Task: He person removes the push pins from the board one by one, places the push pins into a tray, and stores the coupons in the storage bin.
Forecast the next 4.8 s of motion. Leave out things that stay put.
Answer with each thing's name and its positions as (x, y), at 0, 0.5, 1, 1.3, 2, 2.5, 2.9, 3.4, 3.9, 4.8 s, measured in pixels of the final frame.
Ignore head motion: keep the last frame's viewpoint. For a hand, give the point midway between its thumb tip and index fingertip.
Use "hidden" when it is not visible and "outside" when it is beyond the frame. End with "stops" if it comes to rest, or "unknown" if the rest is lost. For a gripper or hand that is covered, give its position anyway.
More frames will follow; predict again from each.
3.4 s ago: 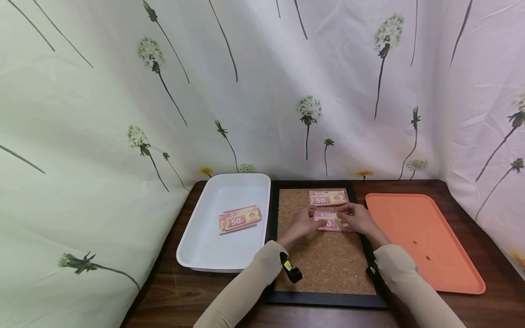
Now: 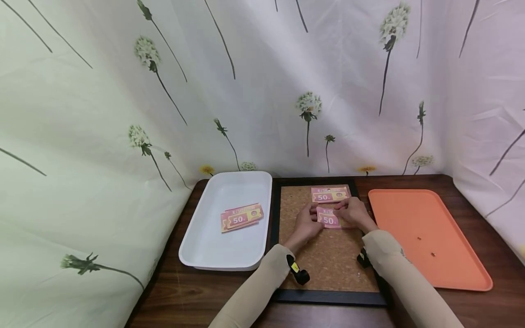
small metal push pin: (335, 210) (334, 210) (334, 210) (334, 210) (335, 211) (335, 211) (335, 211) (338, 211) (340, 210) (346, 211)

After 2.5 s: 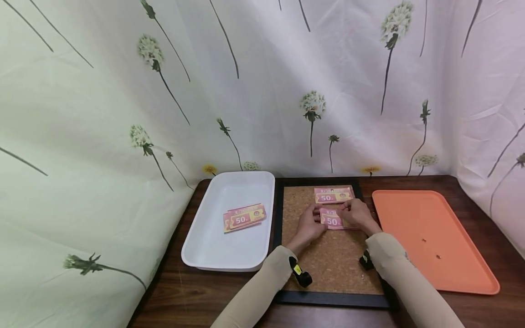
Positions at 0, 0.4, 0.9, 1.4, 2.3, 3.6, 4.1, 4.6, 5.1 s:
pink 50 coupon: (338, 219) (337, 219) (338, 219) (338, 220) (336, 220) (278, 199) (257, 197) (246, 201) (246, 208)
small metal push pin: (339, 211) (339, 211) (341, 211) (343, 210) (350, 212) (389, 221) (397, 226) (407, 232) (407, 235)
left hand: (314, 216) (314, 216) (314, 216) (315, 218) (309, 214) (250, 196) (231, 196) (221, 198) (221, 204)
right hand: (328, 213) (329, 213) (329, 213) (330, 214) (338, 212) (376, 220) (385, 226) (394, 233) (395, 234)

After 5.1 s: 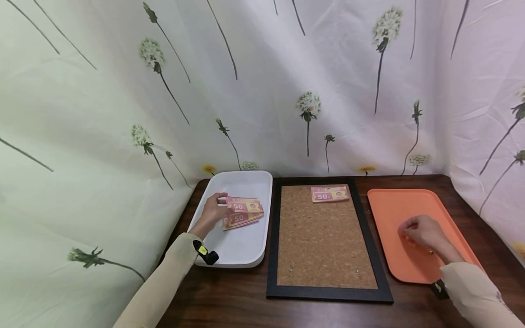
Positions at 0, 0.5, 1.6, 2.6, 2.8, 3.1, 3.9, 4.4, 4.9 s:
left hand: (219, 202) (219, 203) (226, 192) (271, 187) (279, 189) (288, 191) (299, 193) (299, 188) (299, 184)
right hand: (389, 231) (389, 230) (369, 210) (347, 191) (344, 191) (339, 189) (329, 189) (324, 190) (321, 191)

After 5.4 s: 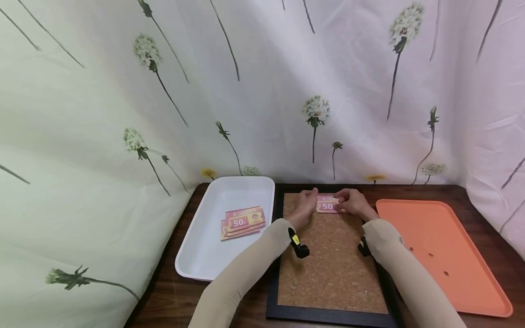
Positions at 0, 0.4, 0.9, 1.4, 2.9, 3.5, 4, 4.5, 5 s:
left hand: (304, 190) (308, 196) (311, 199) (310, 199) (310, 201) stops

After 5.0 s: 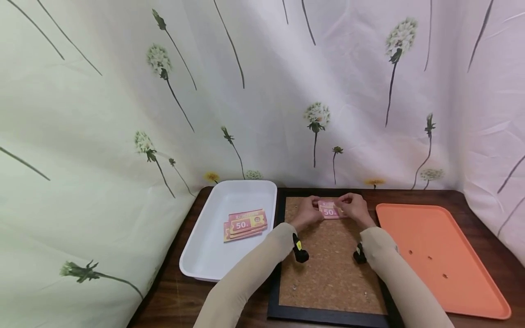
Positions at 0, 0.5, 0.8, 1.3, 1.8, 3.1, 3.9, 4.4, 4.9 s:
pink 50 coupon: (334, 210) (333, 213) (332, 212) (328, 211) (319, 206) (264, 200) (248, 209) (248, 212) (248, 216)
small metal push pin: (336, 202) (336, 203) (337, 203) (338, 202) (344, 202) (382, 208) (413, 217) (419, 229) (421, 239)
left hand: (311, 207) (310, 209) (308, 205) (305, 203) (294, 200) (237, 199) (222, 207) (223, 211) (223, 216)
right hand: (327, 202) (326, 203) (326, 203) (326, 203) (335, 202) (372, 207) (400, 215) (408, 228) (412, 238)

